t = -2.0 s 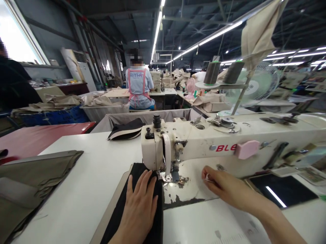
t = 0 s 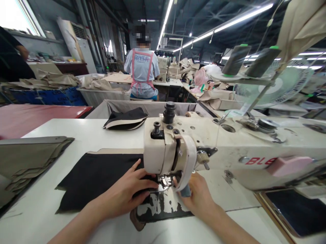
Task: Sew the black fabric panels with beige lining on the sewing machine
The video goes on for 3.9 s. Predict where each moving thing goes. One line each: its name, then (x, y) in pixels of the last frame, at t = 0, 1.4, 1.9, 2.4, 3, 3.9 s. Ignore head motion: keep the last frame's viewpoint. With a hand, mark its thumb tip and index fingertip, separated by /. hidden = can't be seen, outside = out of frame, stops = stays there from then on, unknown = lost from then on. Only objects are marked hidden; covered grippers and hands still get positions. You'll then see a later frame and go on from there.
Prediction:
black fabric panel with beige lining: (104, 178) (114, 216) (123, 213) (133, 210) (135, 228) (136, 231)
pink thread snips: hidden hidden (230, 214) (222, 184) stops
left hand: (145, 190)/(160, 188) (140, 208)/(151, 184) unknown

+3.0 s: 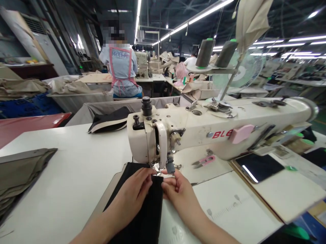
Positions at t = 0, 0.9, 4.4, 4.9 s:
black fabric panel with beige lining: (133, 210) (135, 213) outside (131, 202)
left hand: (150, 181)/(157, 177) (149, 172)/(148, 181) unknown
right hand: (160, 182)/(162, 174) (157, 194)/(149, 181) outside unknown

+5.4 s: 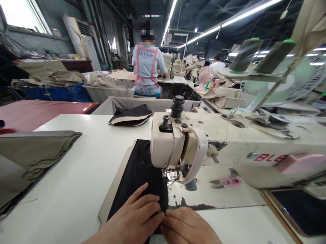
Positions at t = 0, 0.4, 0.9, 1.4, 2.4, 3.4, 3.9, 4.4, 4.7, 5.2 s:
black fabric panel with beige lining: (135, 183) (136, 170) (135, 157) (116, 208) (107, 198) (109, 189) (108, 188) (112, 180) stops
left hand: (156, 221)/(167, 217) (145, 198)/(160, 203) (150, 170)/(155, 173) (148, 235)/(160, 220) (162, 180)/(160, 185) (157, 172)/(156, 173) (163, 199)/(168, 198) (161, 184)/(167, 185) (159, 185)/(165, 188) (159, 183)/(164, 188)
right hand: (168, 229)/(160, 229) (170, 207)/(159, 200) (175, 209)/(159, 193) (173, 233)/(163, 210) (171, 216)/(162, 190) (171, 205)/(161, 191) (171, 230)/(158, 210) (175, 209)/(162, 189) (178, 209)/(163, 188) (180, 208)/(164, 195)

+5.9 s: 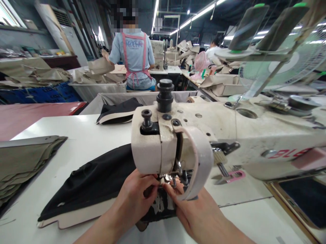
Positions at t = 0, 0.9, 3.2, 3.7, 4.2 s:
black fabric panel with beige lining: (94, 186) (95, 193) hidden outside outside
left hand: (153, 185)/(159, 190) (153, 175)/(157, 177) unknown
right hand: (183, 201)/(163, 189) (182, 201)/(171, 200) unknown

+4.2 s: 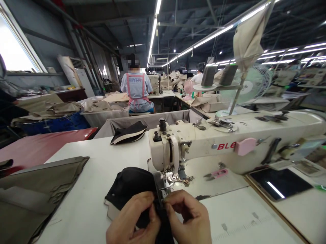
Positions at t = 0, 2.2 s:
black fabric panel with beige lining: (138, 200) (144, 229)
left hand: (150, 205)/(152, 200) (125, 224)/(124, 200)
right hand: (166, 205)/(167, 209) (165, 203)/(160, 188)

